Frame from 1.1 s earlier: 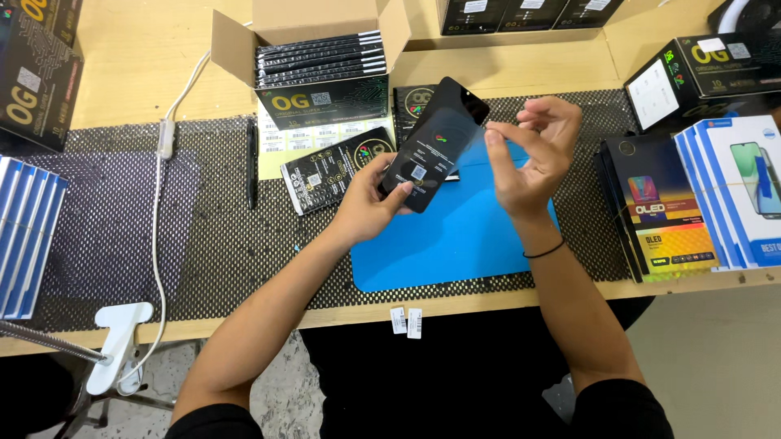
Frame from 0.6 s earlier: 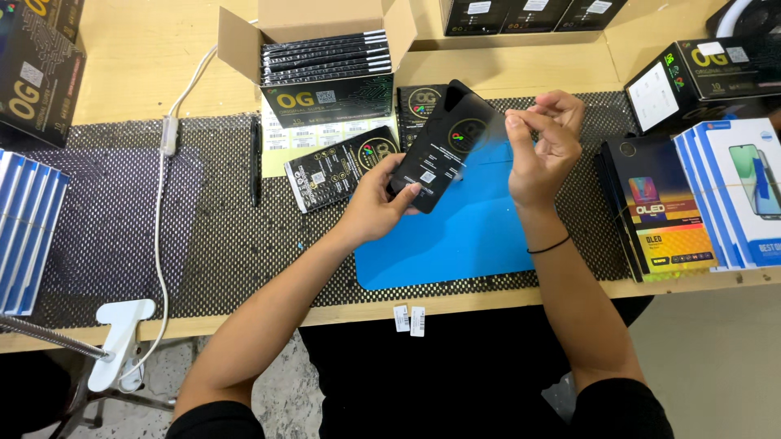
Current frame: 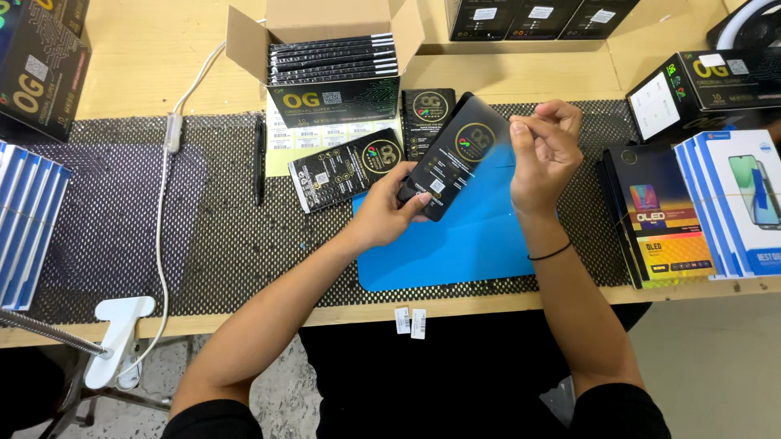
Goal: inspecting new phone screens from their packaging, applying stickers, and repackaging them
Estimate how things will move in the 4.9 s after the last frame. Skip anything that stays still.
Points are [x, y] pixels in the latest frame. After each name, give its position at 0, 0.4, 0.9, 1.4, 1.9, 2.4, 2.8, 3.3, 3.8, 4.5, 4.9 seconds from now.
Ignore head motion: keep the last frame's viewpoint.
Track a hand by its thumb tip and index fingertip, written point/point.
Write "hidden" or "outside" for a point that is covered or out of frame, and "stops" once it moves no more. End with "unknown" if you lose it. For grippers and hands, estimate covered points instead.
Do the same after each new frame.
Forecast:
black phone screen with printed protective film: [451, 156] [458, 156] [457, 156] [457, 155] [439, 139] [427, 131] [434, 128] [454, 146] [460, 150] [461, 145] [465, 146]
left hand: [428, 195]/[431, 169] [433, 195]/[437, 171] [433, 194]/[435, 168] [433, 194]/[436, 169] [417, 181]/[419, 156] [408, 169]/[409, 144] [413, 173]/[413, 140] [429, 188]/[435, 155] [431, 189]/[437, 156] [420, 186]/[432, 149] [413, 182]/[432, 155]
right hand: [512, 122]/[509, 118] [519, 123]/[515, 119] [512, 114]/[510, 113] [513, 110]/[520, 101] [486, 132]/[482, 122] [431, 188]/[417, 181] [431, 180]/[420, 175] [480, 140]/[470, 126] [517, 121]/[513, 97] [486, 131]/[478, 128] [490, 129]/[483, 125]

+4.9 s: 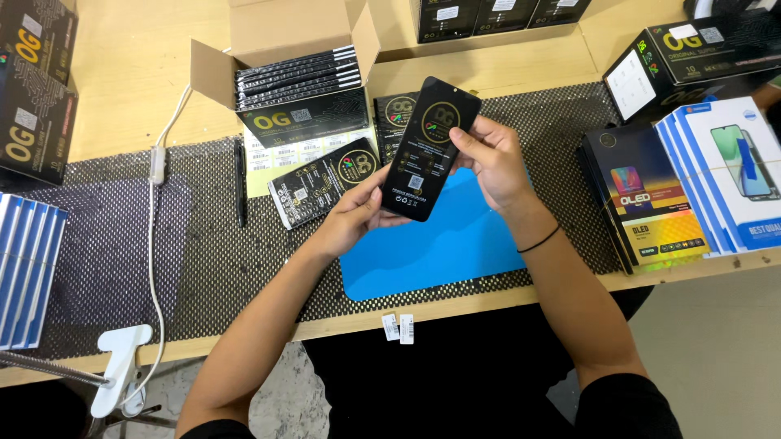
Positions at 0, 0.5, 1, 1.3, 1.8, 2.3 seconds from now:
black phone screen with printed protective film: [430, 149] [410, 135] [415, 137] [411, 134] [415, 136] [424, 142]
left hand: [381, 190]/[399, 161] [386, 189]/[386, 148] [391, 190]/[390, 149] [388, 187]/[386, 148] [390, 188]/[390, 150] [393, 192]/[396, 154]
right hand: [452, 130]/[445, 127] [437, 136]/[431, 119] [427, 151]/[424, 150] [433, 142]/[421, 147] [437, 138]/[423, 146] [435, 133]/[432, 159]

